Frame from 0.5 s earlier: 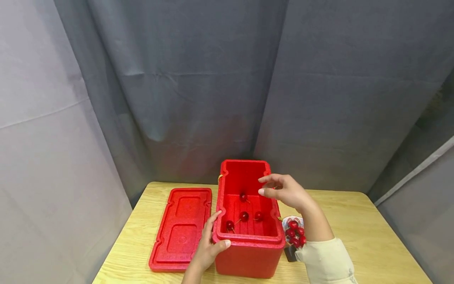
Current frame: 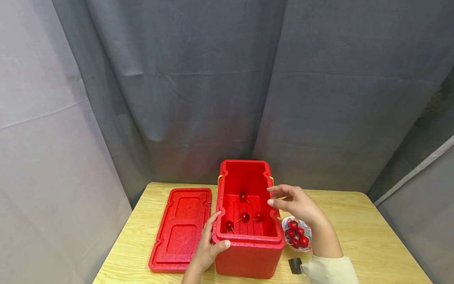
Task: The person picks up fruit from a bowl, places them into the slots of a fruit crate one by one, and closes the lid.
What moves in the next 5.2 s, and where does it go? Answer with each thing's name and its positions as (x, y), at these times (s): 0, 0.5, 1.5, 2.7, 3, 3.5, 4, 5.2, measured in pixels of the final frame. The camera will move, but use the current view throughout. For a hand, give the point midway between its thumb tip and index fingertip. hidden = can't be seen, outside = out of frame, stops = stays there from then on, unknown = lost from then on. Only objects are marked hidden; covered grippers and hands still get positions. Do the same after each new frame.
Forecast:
right hand: (274, 195) (282, 202) (303, 214) (305, 221) (302, 220) (300, 221) (296, 222) (303, 224)

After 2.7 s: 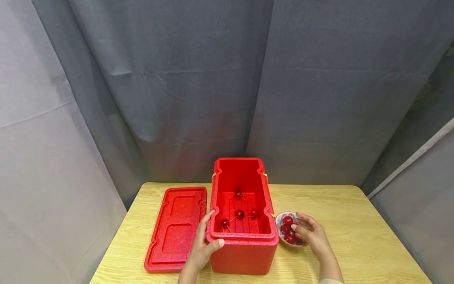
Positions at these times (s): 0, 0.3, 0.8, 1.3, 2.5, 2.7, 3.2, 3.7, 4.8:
red cherry with stem: hidden hidden hidden (292, 224) (291, 222) (293, 222) (293, 222) (288, 218) (275, 202)
right hand: (299, 216) (297, 216) (295, 216) (291, 218) (298, 219) (301, 219) (299, 217) (294, 213) (282, 198)

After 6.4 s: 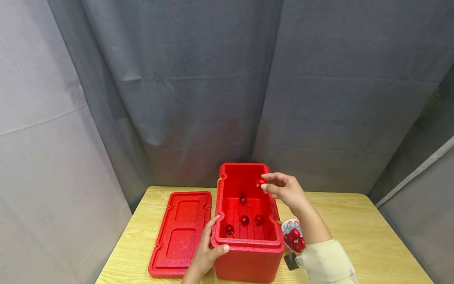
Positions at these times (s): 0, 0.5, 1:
red cherry with stem: (261, 182) (255, 181) (252, 181)
right hand: (268, 181) (262, 178) (259, 178)

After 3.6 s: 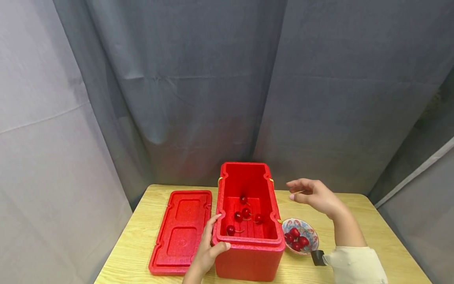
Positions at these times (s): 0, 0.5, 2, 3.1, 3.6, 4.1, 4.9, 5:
right hand: (293, 190) (301, 202) (302, 226) (297, 231) (294, 231) stops

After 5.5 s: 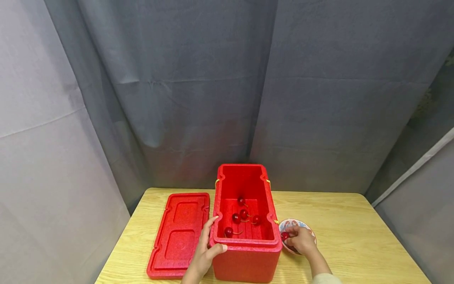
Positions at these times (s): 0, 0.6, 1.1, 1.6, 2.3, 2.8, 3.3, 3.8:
red cherry with stem: (285, 236) (285, 234) (288, 226) (290, 214) (287, 199) (281, 191) (269, 185) (257, 178)
right hand: (292, 234) (291, 232) (292, 224) (295, 212) (291, 199) (286, 190) (274, 185) (263, 179)

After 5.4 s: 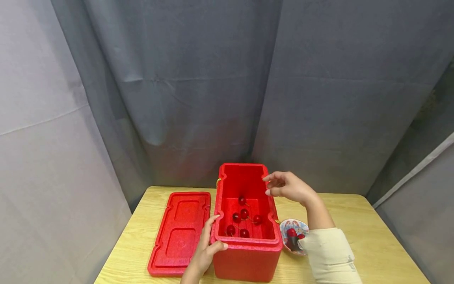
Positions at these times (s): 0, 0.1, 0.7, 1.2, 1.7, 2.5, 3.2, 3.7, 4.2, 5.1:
red cherry with stem: (292, 233) (292, 233) (292, 233) (292, 233) (292, 233) (288, 234) (286, 233) (287, 231) (292, 229) (294, 205)
right hand: (271, 186) (275, 189) (293, 203) (297, 216) (299, 223) (295, 228) (292, 229) (292, 229) (297, 228) (299, 204)

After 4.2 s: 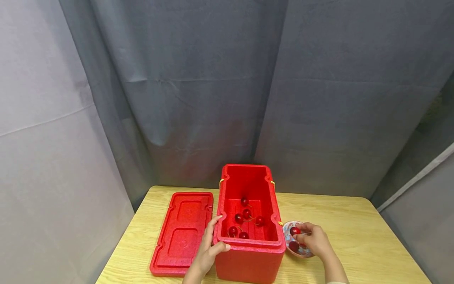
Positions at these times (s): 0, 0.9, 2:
red cherry with stem: (295, 231) (298, 206) (274, 184)
right hand: (300, 230) (302, 206) (279, 185)

